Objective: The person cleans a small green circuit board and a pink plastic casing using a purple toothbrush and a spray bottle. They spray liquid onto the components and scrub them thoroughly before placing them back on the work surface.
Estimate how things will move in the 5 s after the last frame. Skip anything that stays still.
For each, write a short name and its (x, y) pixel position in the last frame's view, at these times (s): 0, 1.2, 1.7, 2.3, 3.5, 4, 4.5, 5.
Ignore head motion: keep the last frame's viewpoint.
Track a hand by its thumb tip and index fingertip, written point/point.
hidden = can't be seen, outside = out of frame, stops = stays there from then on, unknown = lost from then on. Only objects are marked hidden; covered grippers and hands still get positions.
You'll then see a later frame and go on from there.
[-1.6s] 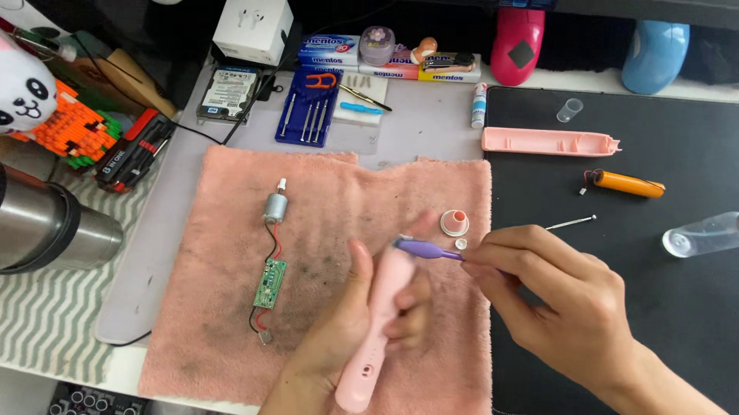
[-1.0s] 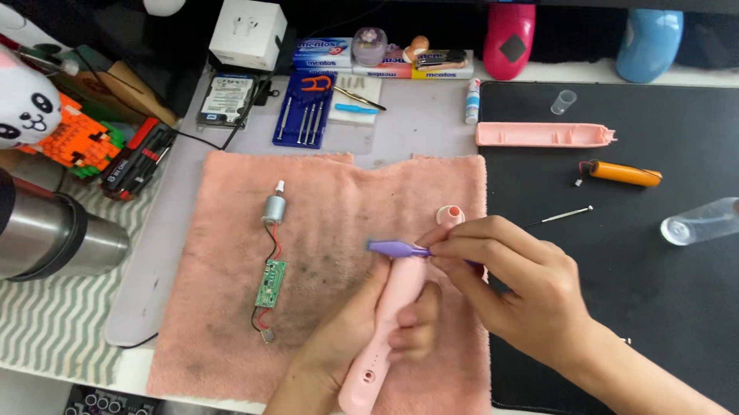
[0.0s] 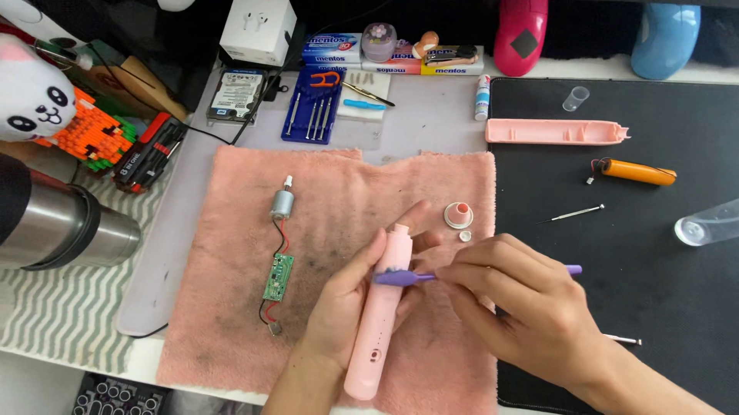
pink plastic casing half with button holes: (380, 314) (369, 302) (367, 301) (360, 296) (390, 318) (399, 342) (394, 324) (383, 308)
purple toothbrush: (436, 277) (414, 361) (415, 355) (448, 402) (443, 295) (467, 262) (448, 280) (436, 305)
left hand: (383, 229)/(426, 203) (362, 223)/(385, 191) (354, 222)/(376, 193) (342, 217)/(377, 193) (392, 238)/(430, 210) (407, 250)/(455, 223) (393, 234)/(431, 213) (362, 221)/(397, 199)
right hand: (448, 280)/(445, 275) (422, 367)/(415, 356) (429, 360)/(419, 351) (451, 404)/(444, 397) (455, 302)/(446, 296) (480, 265)/(472, 262) (457, 287)/(449, 279) (449, 313)/(440, 304)

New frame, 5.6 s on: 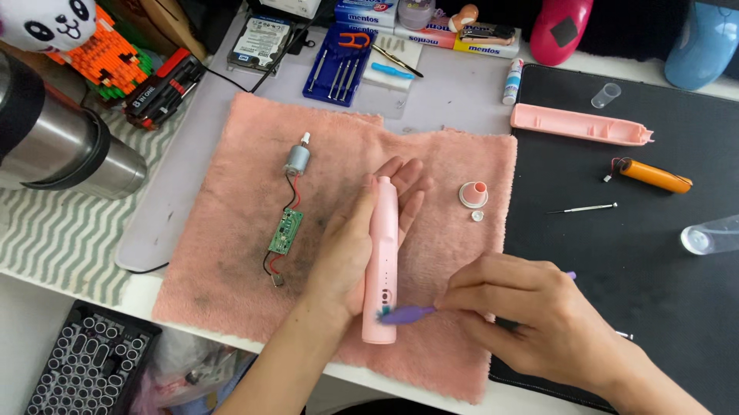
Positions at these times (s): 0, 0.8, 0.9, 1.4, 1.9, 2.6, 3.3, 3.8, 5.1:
pink plastic casing half with button holes: (382, 261) (407, 286) (409, 287) (414, 293) (418, 296) (384, 260) (384, 266) (408, 260) (427, 253)
purple toothbrush: (438, 308) (462, 295) (461, 291) (470, 287) (487, 243) (439, 324) (450, 292) (511, 211) (528, 213)
left hand: (372, 178)/(403, 159) (401, 183)/(440, 179) (408, 185)/(441, 181) (416, 190)/(454, 190) (428, 192)/(474, 195) (373, 164)/(405, 165) (382, 174)/(434, 166) (409, 182)/(432, 180) (411, 192)/(438, 188)
right hand: (457, 307)/(437, 308) (478, 304)/(472, 296) (478, 297)/(471, 292) (485, 293)/(473, 286) (494, 252)/(487, 242) (455, 321)/(433, 319) (467, 297)/(451, 288) (513, 215)/(514, 210) (536, 222)/(529, 215)

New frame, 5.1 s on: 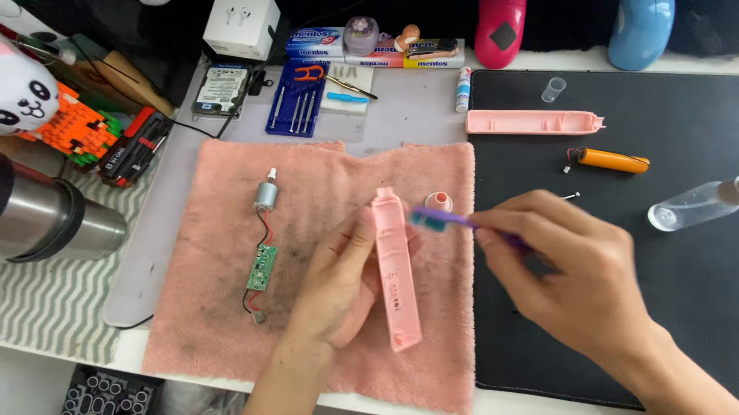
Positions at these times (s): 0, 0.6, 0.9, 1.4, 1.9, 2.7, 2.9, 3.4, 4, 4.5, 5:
pink plastic casing half with button holes: (395, 271) (348, 211) (366, 211) (353, 247) (399, 237) (409, 257) (409, 256) (409, 254) (392, 280) stops
purple toothbrush: (472, 222) (451, 245) (428, 263) (457, 240) (426, 256) (438, 263) (433, 265) (439, 232) (434, 246) (439, 247) (442, 261)
left hand: (369, 215)/(399, 205) (349, 240)/(331, 200) (375, 251)/(374, 225) (331, 257)/(327, 194) (389, 242)/(388, 197) (378, 247)/(379, 204) (386, 256)/(388, 212) (368, 238)/(369, 199) (365, 234)/(385, 200) (370, 228)/(390, 202) (364, 233)/(383, 198)
right hand: (481, 231)/(473, 224) (458, 266)/(438, 241) (432, 274)/(410, 257) (462, 256)/(450, 233) (434, 272)/(433, 264) (445, 272)/(428, 265) (435, 274)/(418, 275) (451, 246)/(446, 235) (442, 251)/(430, 240) (470, 240)/(428, 241) (466, 276)/(435, 254)

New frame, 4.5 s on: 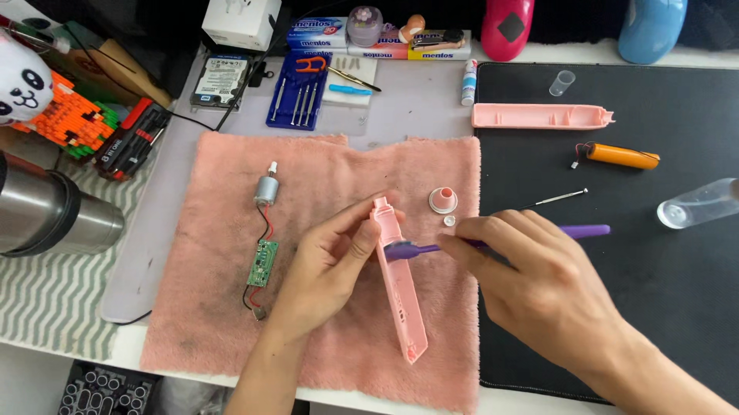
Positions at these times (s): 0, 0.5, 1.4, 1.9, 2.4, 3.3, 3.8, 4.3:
pink plastic casing half with button holes: (398, 280) (398, 277) (391, 219) (384, 222) (386, 240) (408, 260) (391, 224) (386, 235)
purple toothbrush: (448, 246) (450, 260) (434, 271) (450, 262) (471, 230) (453, 243) (472, 223) (456, 243)
left hand: (377, 225)/(396, 198) (370, 230)/(389, 194) (373, 248)/(374, 232) (357, 245)/(387, 198) (356, 218)/(365, 184) (387, 230)/(402, 198) (387, 245)/(371, 206) (391, 252)/(382, 219)
right hand: (480, 239)/(437, 238) (476, 275)/(443, 252) (439, 289)/(421, 265) (457, 275)/(454, 293) (492, 234)/(469, 223) (476, 244)/(445, 235) (482, 233)/(466, 212) (464, 256)/(450, 239)

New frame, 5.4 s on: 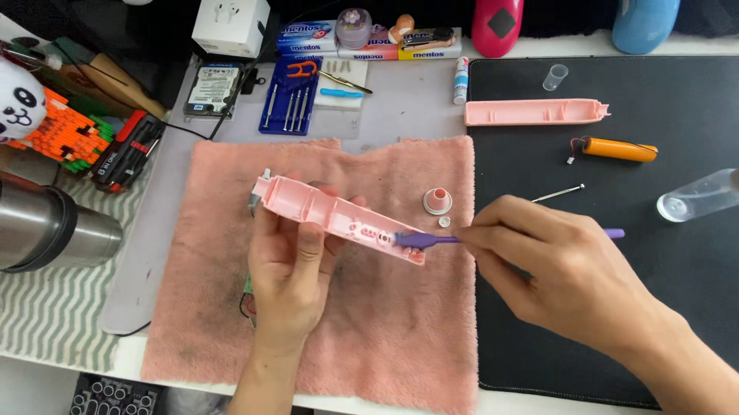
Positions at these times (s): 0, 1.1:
pink plastic casing half with button holes: (339, 217) (381, 244)
left hand: (313, 227)/(300, 181) (345, 239)/(346, 196)
right hand: (474, 243)/(459, 239) (477, 237)/(444, 238)

